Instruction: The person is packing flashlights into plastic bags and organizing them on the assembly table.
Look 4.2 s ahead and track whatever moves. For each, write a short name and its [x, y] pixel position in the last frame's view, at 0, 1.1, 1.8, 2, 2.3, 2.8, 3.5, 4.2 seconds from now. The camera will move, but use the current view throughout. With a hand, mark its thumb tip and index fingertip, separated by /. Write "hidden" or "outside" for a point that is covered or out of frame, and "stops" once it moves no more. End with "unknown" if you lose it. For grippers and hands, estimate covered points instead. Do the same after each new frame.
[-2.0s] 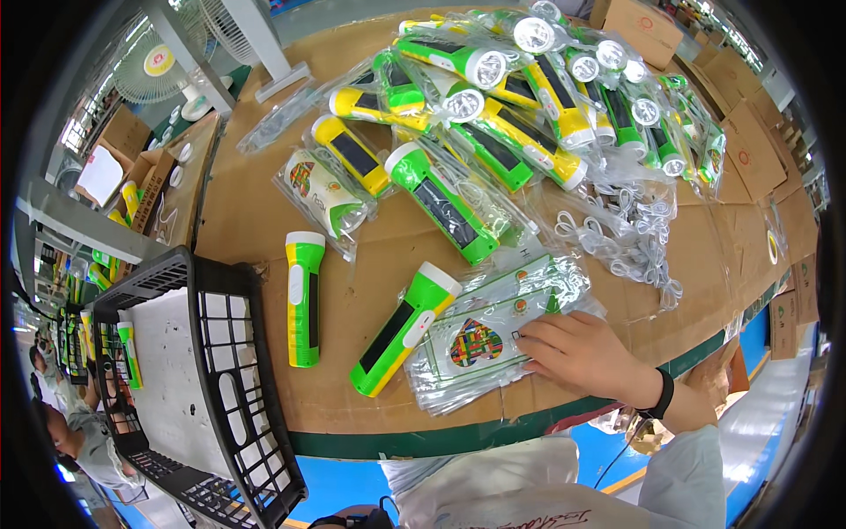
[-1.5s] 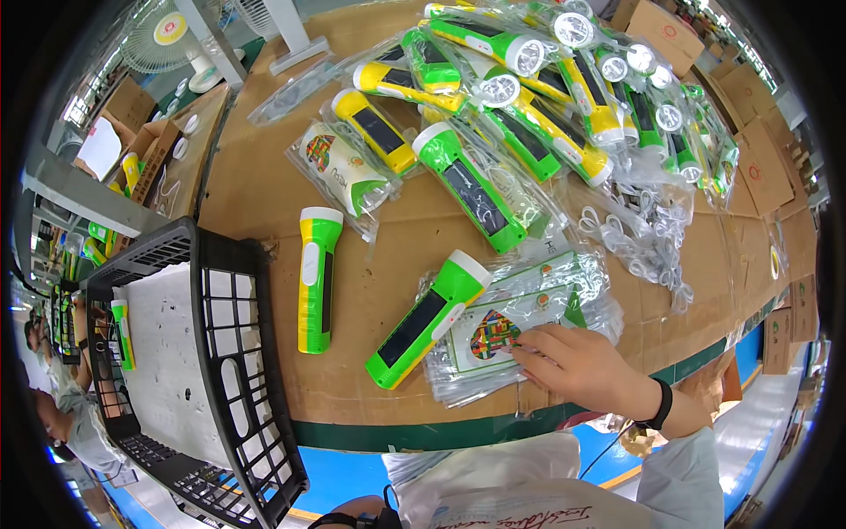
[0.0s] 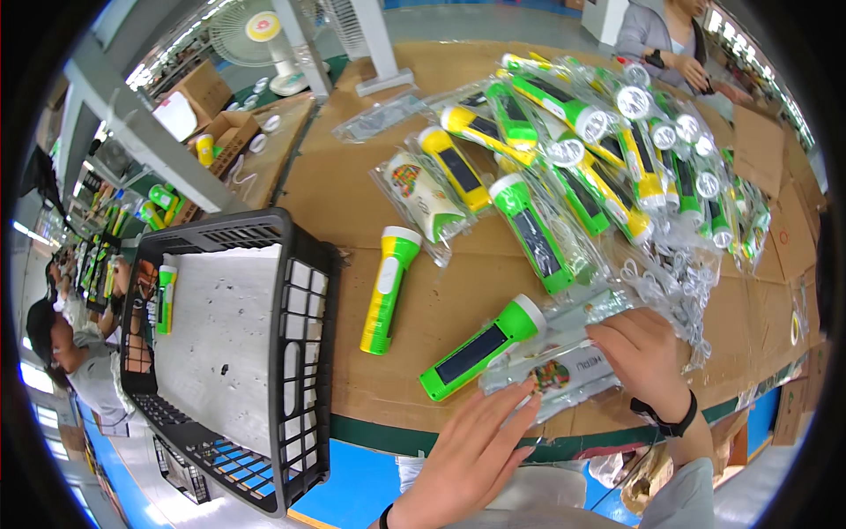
green and yellow flashlight: [481, 349] [481, 349] [481, 349] [481, 349] [481, 349] [481, 349] [481, 349] [554, 269]
printed clear plastic bag: [566, 366] [471, 419] [458, 422] [470, 420] [446, 444] [434, 450] [497, 470] [467, 429]
left hand: [529, 453]/[531, 400] [445, 426]/[452, 412] [454, 412]/[450, 402] [458, 407]/[455, 399] [438, 444]/[427, 429] [425, 476]/[400, 449] [344, 489]/[350, 486] [443, 484]/[437, 478]
right hand: [598, 354]/[593, 336] [514, 433]/[493, 422] [491, 428]/[482, 419] [493, 408]/[486, 396] [480, 425]/[462, 411] [459, 458]/[441, 441] [494, 390]/[469, 365] [559, 274]/[477, 271]

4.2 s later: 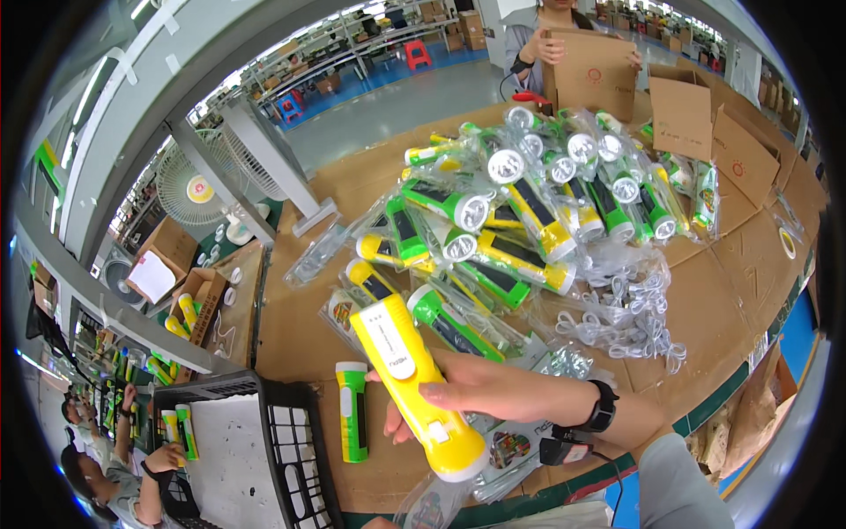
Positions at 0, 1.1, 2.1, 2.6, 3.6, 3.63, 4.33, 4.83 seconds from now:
green and yellow flashlight: [416, 386] [401, 473] [437, 441] [448, 431] [430, 434] [429, 436] [457, 422] [444, 442]
printed clear plastic bag: [439, 500] hidden [424, 450] [438, 427] [432, 429] [431, 430] [453, 419] [439, 430]
coiled white cable: hidden hidden hidden hidden [412, 420] [412, 420] [497, 341] [458, 418]
left hand: outside [386, 520]/[364, 499] [425, 505]/[405, 511] [394, 471]/[357, 449] [384, 457]/[381, 454] [383, 457]/[380, 454] [391, 465]/[391, 465] [393, 475]/[392, 475]
right hand: [417, 392]/[382, 390] [403, 501]/[372, 461] [447, 489]/[421, 473] [566, 316]/[564, 306] [412, 428]/[411, 417] [414, 427]/[411, 415] [510, 346]/[507, 328] [480, 412]/[467, 399]

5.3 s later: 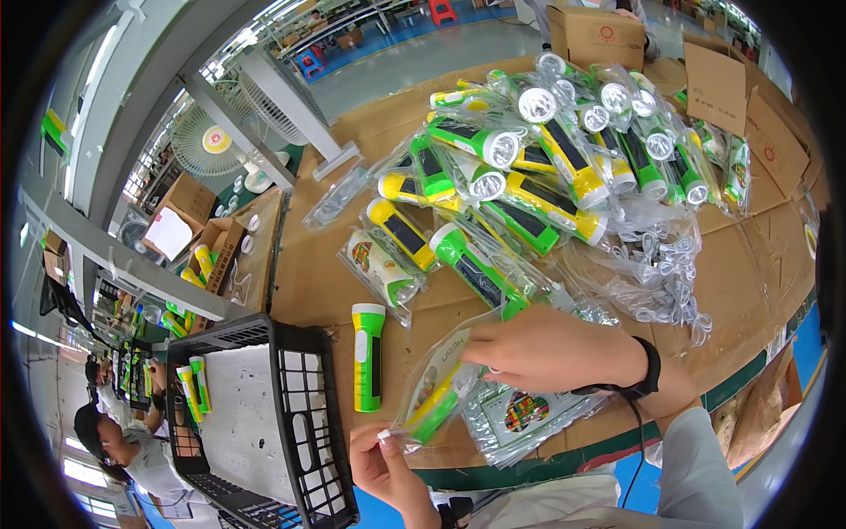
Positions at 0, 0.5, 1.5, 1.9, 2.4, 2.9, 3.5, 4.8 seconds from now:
green and yellow flashlight: [446, 401] [484, 363] [410, 465] [599, 209] [593, 174] [599, 258] [599, 258] hidden
printed clear plastic bag: [443, 384] [483, 361] [386, 459] [583, 196] [586, 162] [606, 266] stops
printed clear plastic bag: [535, 401] [535, 401] [535, 401] [535, 401] [535, 401] [535, 401] [515, 388] [512, 416]
coiled white cable: [467, 378] [510, 352] [591, 212] [612, 160] [597, 144] hidden hidden hidden
left hand: [388, 432]/[388, 433] [423, 428]/[417, 435] [250, 491]/[258, 480] [426, 410]/[420, 394] [401, 403]/[387, 376] [520, 449]/[522, 408] [490, 431]/[489, 415] [446, 466]/[442, 455]
right hand: [502, 368]/[493, 358] [464, 454]/[463, 444] [519, 440]/[513, 423] [672, 132]/[675, 135] [662, 163]/[655, 145] [571, 301]/[535, 266] [505, 433]/[513, 413] [501, 415]/[492, 412]

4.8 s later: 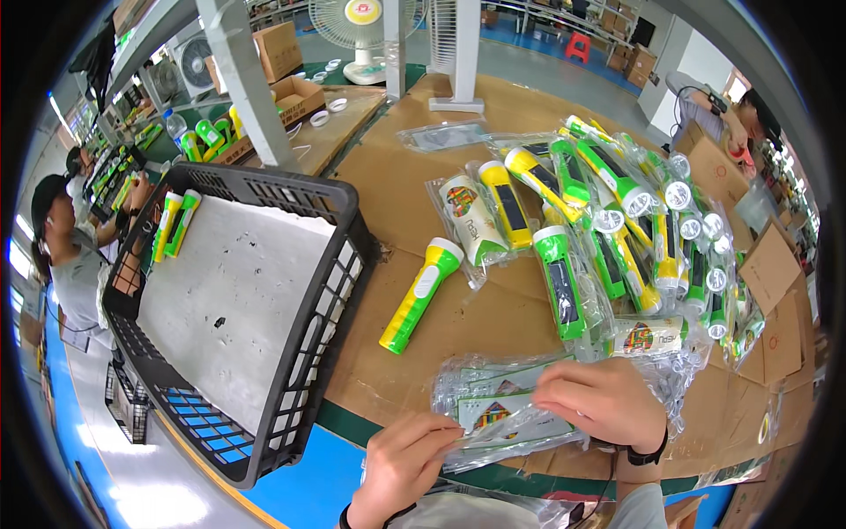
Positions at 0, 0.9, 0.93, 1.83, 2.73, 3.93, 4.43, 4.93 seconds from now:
green and yellow flashlight: [420, 295] [420, 295] [420, 295] [420, 295] [542, 446] [578, 391] [603, 371] [633, 344]
printed clear plastic bag: [516, 421] [441, 450] [442, 449] [462, 441] [497, 451] [575, 384] [580, 377] [627, 333]
left hand: [446, 444]/[456, 432] [437, 442]/[436, 433] [438, 441]/[437, 431] [397, 441]/[393, 433] [468, 487]/[478, 486] [470, 401]/[477, 397] [441, 415]/[425, 411] [371, 415]/[373, 402]
right hand: [548, 412]/[545, 405] [460, 455]/[455, 441] [462, 451]/[460, 437] [508, 389]/[506, 389] [549, 445]/[533, 411] [500, 425]/[508, 415] [530, 416]/[540, 410] [666, 292]/[660, 291]

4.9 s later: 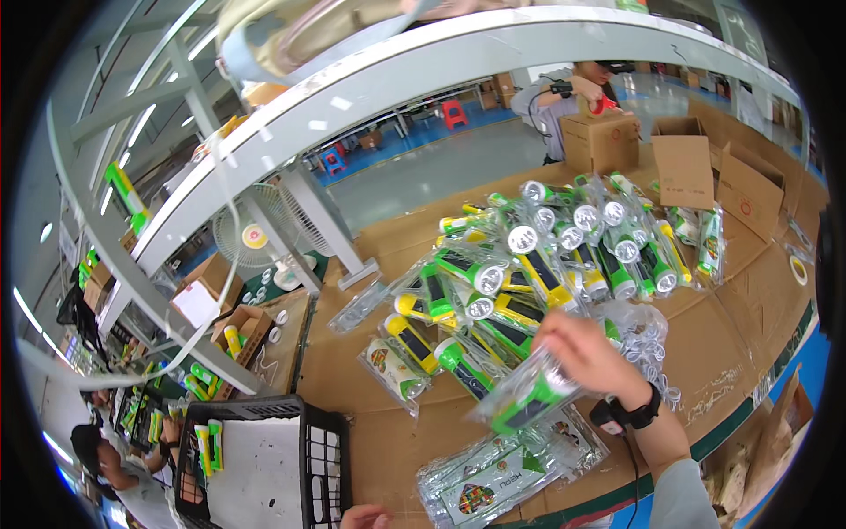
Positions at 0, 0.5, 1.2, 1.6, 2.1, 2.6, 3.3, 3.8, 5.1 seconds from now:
green and yellow flashlight: [531, 398] [565, 219] stops
printed clear plastic bag: [527, 390] [568, 217] stops
green and yellow flashlight: [217, 446] [217, 446] [217, 446] [217, 446] [217, 446] [232, 439] [241, 449] [414, 457] [440, 419]
green and yellow flashlight: [204, 450] [204, 450] [204, 450] [204, 450] [222, 434] [232, 443] [236, 453] [394, 465] [490, 337]
long white sticker strip: [198, 333] [198, 333] [198, 333] [198, 333] [198, 333] [198, 333] outside [268, 196] [455, 414]
right hand: [542, 340]/[543, 339] [588, 282]/[612, 232] [575, 304]/[576, 255] [551, 351]/[534, 308] [629, 388]/[617, 347] [464, 168]/[427, 125] [289, 122]/[270, 110] [445, 364]/[453, 363] [497, 363]/[511, 347]

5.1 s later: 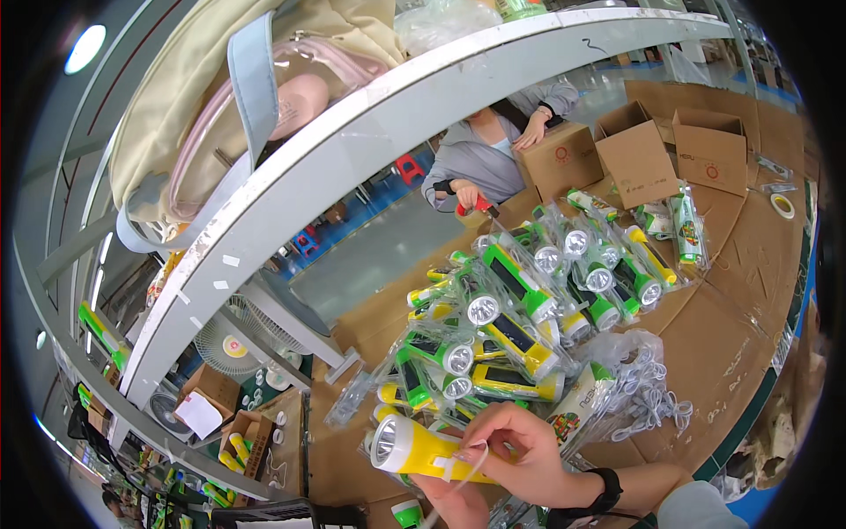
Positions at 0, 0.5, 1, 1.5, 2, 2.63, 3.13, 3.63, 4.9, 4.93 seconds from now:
green and yellow flashlight: [410, 517] [410, 517] [410, 517] [410, 517] [410, 517] [410, 517] outside [412, 521] [401, 488] [404, 490]
green and yellow flashlight: [434, 454] [447, 443] [449, 442] [462, 443] [456, 433] [478, 497] [439, 513] stops
long white sticker strip: [456, 489] [458, 498] [437, 511] [296, 478] [452, 518] [241, 517] [242, 440] outside outside outside
left hand: [421, 483]/[406, 440] [420, 473]/[418, 436] [418, 489]/[411, 442] [419, 472]/[422, 440] [444, 443]/[426, 427] [467, 487]/[461, 477] [447, 528]/[391, 516] [420, 503]/[428, 489] [431, 487]/[433, 453] [432, 485]/[434, 453]
right hand: [463, 457]/[473, 441] [466, 450]/[472, 435] [462, 455]/[469, 444] [478, 420]/[495, 410] [470, 480]/[475, 471] [463, 496]/[476, 487] [485, 447]/[497, 442] [474, 445]/[480, 435] [478, 448]/[482, 444] [479, 447]/[485, 443]

